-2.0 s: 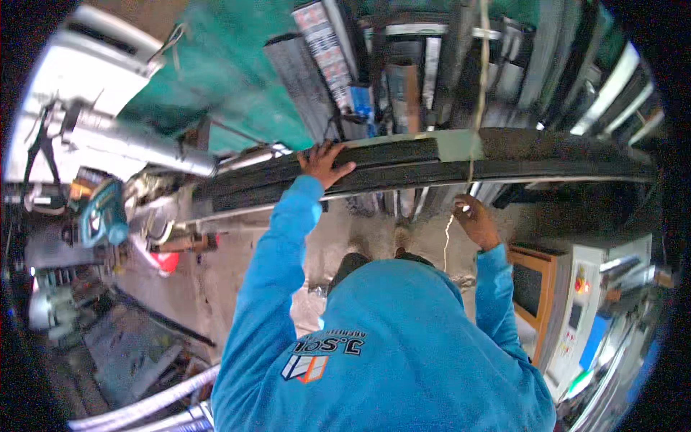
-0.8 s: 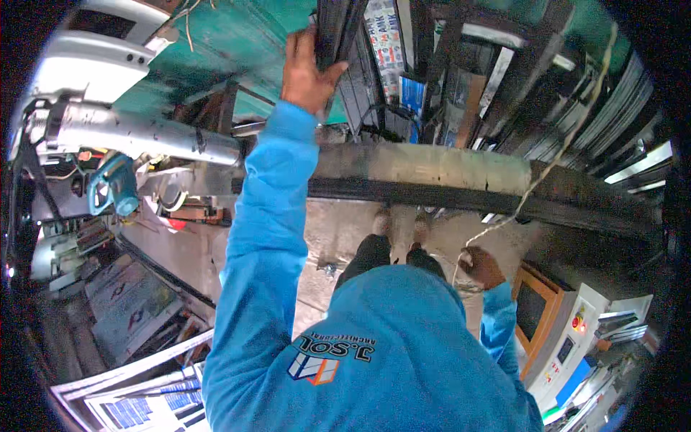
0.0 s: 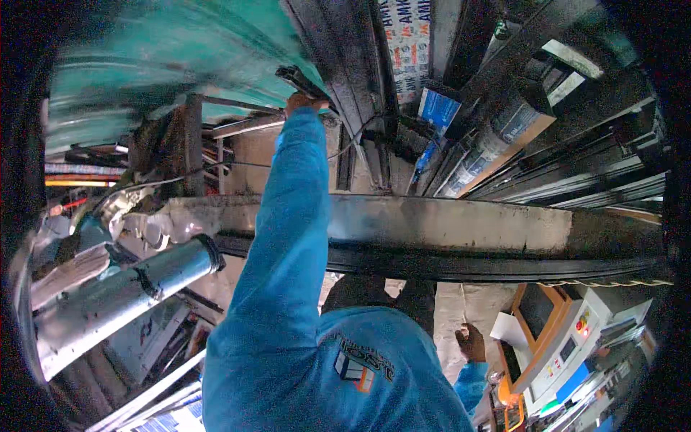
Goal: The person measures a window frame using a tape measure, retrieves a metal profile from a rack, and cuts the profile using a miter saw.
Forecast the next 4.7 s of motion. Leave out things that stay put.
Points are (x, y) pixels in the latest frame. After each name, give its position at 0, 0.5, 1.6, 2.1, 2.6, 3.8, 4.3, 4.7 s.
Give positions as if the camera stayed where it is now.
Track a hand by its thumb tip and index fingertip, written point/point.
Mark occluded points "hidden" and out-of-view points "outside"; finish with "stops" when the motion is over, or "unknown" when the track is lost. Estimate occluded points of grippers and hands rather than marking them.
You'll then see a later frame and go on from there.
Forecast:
teal miter saw with turntable: (113, 232) (113, 232) (113, 232) (113, 232) (113, 232) (139, 216) (143, 214) (150, 206)
left hand: (324, 101)/(308, 97) (323, 92)/(314, 85) (336, 337)/(334, 333) (333, 360)/(338, 353) (290, 349)/(292, 343) (176, 288)/(182, 285) (185, 293)/(191, 291) (190, 300)/(194, 296)
right hand: (457, 332)/(464, 324) (460, 321)/(467, 312) (432, 298)/(433, 283) (294, 331)/(294, 317) (169, 291)/(172, 285) (153, 236)/(159, 232) (156, 235)/(160, 228) (162, 228)/(166, 222)

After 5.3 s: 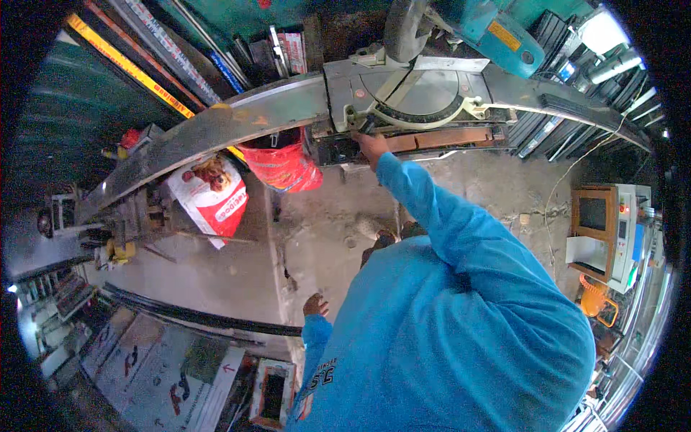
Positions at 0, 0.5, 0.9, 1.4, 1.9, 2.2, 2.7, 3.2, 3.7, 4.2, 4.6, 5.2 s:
left hand: (317, 294)/(318, 291) (319, 299)/(318, 292) (319, 297)/(322, 293) (312, 283)/(315, 280) (309, 287)/(313, 283) (304, 289)/(309, 284) (299, 284)/(304, 279) (308, 276)/(309, 274) (314, 254)/(311, 251) (310, 262)/(310, 260) (315, 258)/(312, 255) (315, 264)/(313, 262)
right hand: (352, 136)/(356, 131) (361, 121)/(363, 132) (364, 127)/(370, 130) (414, 143)/(409, 141) (405, 159)/(408, 150) (409, 160)/(409, 151) (410, 153)/(414, 145) (407, 155)/(415, 148) (410, 156)/(415, 158) (411, 156)/(409, 163) (412, 154)/(415, 158) (412, 161)/(409, 159)

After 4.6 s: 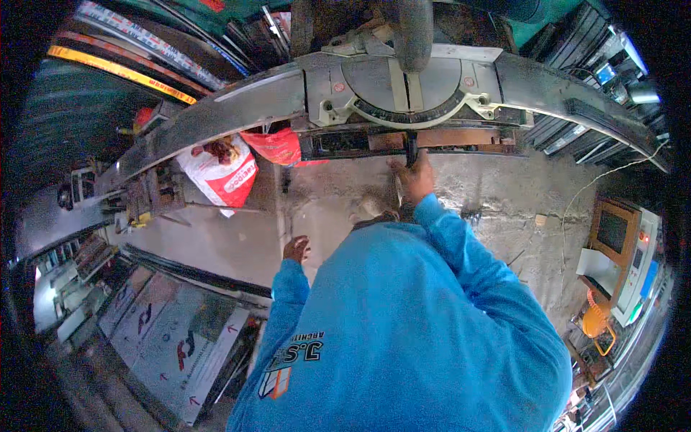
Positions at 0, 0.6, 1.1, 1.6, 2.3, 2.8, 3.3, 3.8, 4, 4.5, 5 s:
teal miter saw with turntable: (410, 65) (410, 65) (411, 61) (412, 55) (416, 22) stops
left hand: (307, 241)/(306, 237) (306, 247)/(306, 244) (309, 243)/(310, 239) (325, 238)/(323, 236) (334, 250)/(335, 249) (342, 223)/(343, 223) (364, 211)/(363, 205) (468, 182)/(464, 177) (519, 178)/(517, 172) (545, 169)/(540, 165) (544, 164)/(539, 161)
right hand: (398, 154)/(403, 157) (400, 161)/(398, 158) (400, 163)/(398, 157) (403, 162)/(398, 162) (449, 201)/(448, 192) (490, 256)/(491, 255) (481, 282)/(479, 284) (502, 286)/(500, 284) (518, 274)/(516, 273) (591, 244)/(593, 242) (617, 212)/(618, 203)

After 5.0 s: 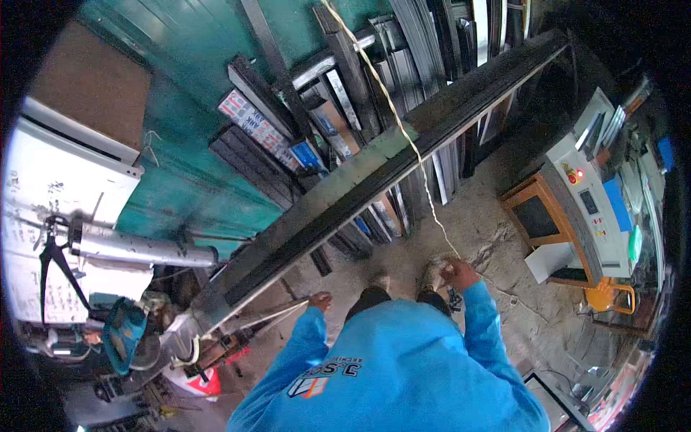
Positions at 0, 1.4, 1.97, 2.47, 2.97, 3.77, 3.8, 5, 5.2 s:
left hand: (332, 299)/(331, 297) (343, 296)/(346, 297) (348, 308)/(347, 307) (347, 313)/(345, 312) (349, 316)/(347, 314) (339, 219)/(338, 211) (338, 210)/(337, 202) (294, 219)/(292, 211) (294, 221)/(293, 214)
right hand: (443, 272)/(444, 258) (470, 256)/(470, 242) (468, 242)/(465, 229) (459, 248)/(458, 234) (464, 245)/(462, 232) (387, 178)/(379, 164) (376, 170)/(369, 157) (335, 88)/(338, 75) (340, 93)/(335, 73)

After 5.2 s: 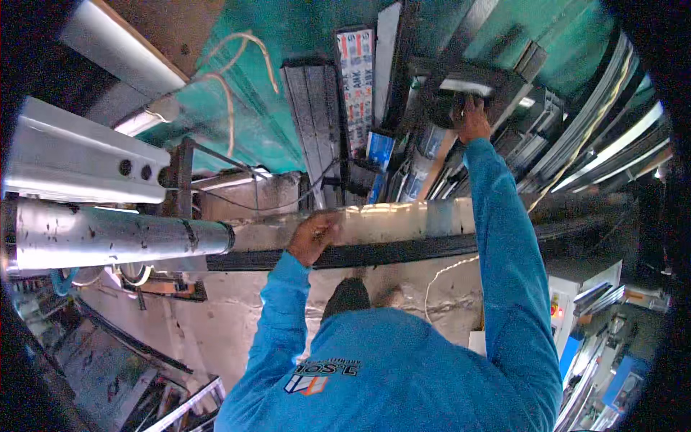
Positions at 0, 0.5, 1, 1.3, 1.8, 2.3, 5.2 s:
left hand: (336, 229)/(338, 216) (355, 227)/(357, 216) (367, 221)/(370, 209) (365, 229)/(368, 217) (371, 230)/(375, 218) (365, 235)/(367, 223) unknown
right hand: (459, 116)/(469, 94) (457, 119)/(476, 101) (463, 120)/(477, 102) (471, 121)/(482, 107) (471, 120)/(477, 108) (468, 119)/(487, 120) (600, 335)/(608, 327)

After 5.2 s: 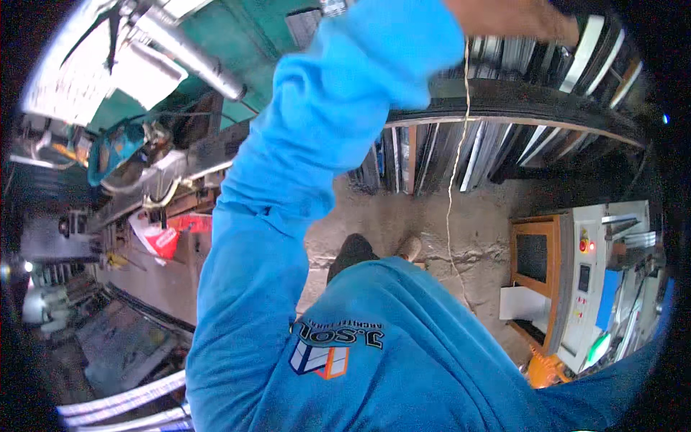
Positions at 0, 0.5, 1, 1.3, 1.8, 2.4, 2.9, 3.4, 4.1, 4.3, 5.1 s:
long black metal profile: (453, 106) (453, 106) (453, 106) (453, 106) (453, 106) (453, 106) (410, 113) (432, 109) (517, 102) (544, 107) hidden
black rectangular metal tube with white film: hidden (357, 165) (272, 227) (277, 232) (277, 264) (265, 240) (272, 233) (282, 227) (279, 232) (278, 234) (206, 232)
right hand: (624, 172)/(631, 166) (351, 164)/(359, 109) (259, 224)/(261, 208) (270, 239)/(270, 222) (288, 270)/(283, 254) (311, 181)/(320, 167) (364, 140)/(366, 110) (406, 116)/(403, 99) (415, 112)/(406, 94) (457, 104)/(455, 93) (298, 232)/(292, 205)

